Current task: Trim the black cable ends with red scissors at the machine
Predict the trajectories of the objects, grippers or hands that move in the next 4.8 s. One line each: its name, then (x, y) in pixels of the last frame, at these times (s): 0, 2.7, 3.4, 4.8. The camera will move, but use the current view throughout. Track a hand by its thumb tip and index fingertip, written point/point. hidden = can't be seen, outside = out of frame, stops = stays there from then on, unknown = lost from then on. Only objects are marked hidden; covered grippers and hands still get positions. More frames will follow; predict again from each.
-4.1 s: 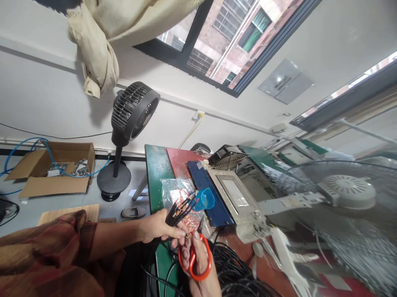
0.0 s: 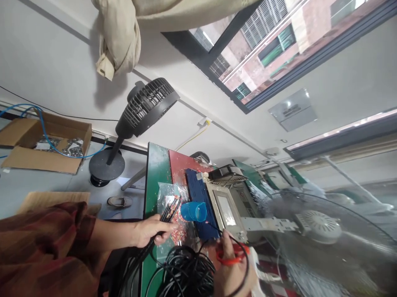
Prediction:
red-handled scissors: hidden (253, 221) (253, 221) (228, 233)
single black cable: hidden (243, 228) (244, 227) (223, 227)
left hand: (179, 226)/(172, 232) (180, 227)/(173, 240) (180, 225)/(171, 241) (180, 224)/(169, 238)

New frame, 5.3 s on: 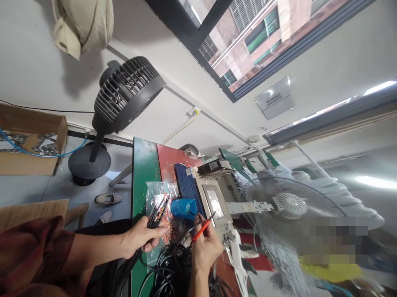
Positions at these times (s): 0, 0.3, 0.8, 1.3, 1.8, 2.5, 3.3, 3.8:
red-handled scissors: (203, 228) (190, 255) (184, 264) (180, 262) (171, 268) (168, 268) (172, 268) (168, 269)
single black cable: (196, 225) (183, 239) (174, 250) (169, 248) (163, 230) stops
left hand: (169, 229)/(161, 235) (178, 229)/(175, 232) (174, 236)/(168, 231) (174, 246)/(167, 237) (168, 229)/(162, 223) (167, 233)/(161, 225) (169, 239)/(162, 227) (168, 235)/(163, 225)
right hand: (198, 220)/(199, 217) (186, 251)/(186, 237) (175, 253)/(176, 246) (172, 249)/(170, 241) (176, 266)/(154, 263) (170, 259)/(150, 269) (169, 256)/(155, 263) (162, 258)/(149, 269)

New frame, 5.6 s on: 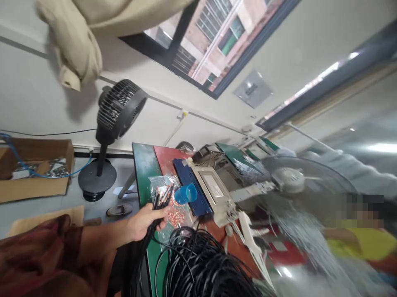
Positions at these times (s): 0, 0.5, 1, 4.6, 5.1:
bundle of black cables: (158, 205) (159, 220) (162, 202) (163, 208) (165, 210)
single black cable: hidden (176, 219) (173, 222) (175, 227) (176, 226)
left hand: (171, 208)/(169, 216) (173, 236)/(168, 239) (177, 214)/(175, 211) (176, 228)/(175, 228) (176, 228)/(176, 229)

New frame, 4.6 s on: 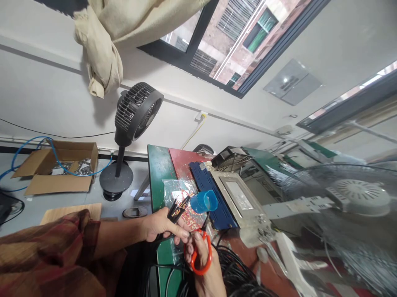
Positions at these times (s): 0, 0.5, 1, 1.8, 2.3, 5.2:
left hand: (189, 237)/(189, 236) (189, 236)/(190, 238) (190, 236)/(186, 242) (189, 229)/(185, 237) (189, 231)/(187, 235) (186, 224)/(186, 234)

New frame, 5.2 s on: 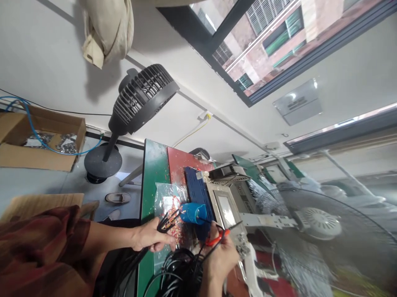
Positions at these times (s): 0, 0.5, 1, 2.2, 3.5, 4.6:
red-handled scissors: hidden (214, 231) (263, 245) (257, 230) (254, 230) (212, 236)
single black cable: hidden (209, 222) (250, 232) (246, 232) (244, 232) (205, 233)
left hand: (175, 240)/(173, 249) (177, 240)/(172, 248) (177, 240)/(173, 248) (177, 240)/(173, 251) (178, 240)/(173, 251) (176, 228)/(169, 239)

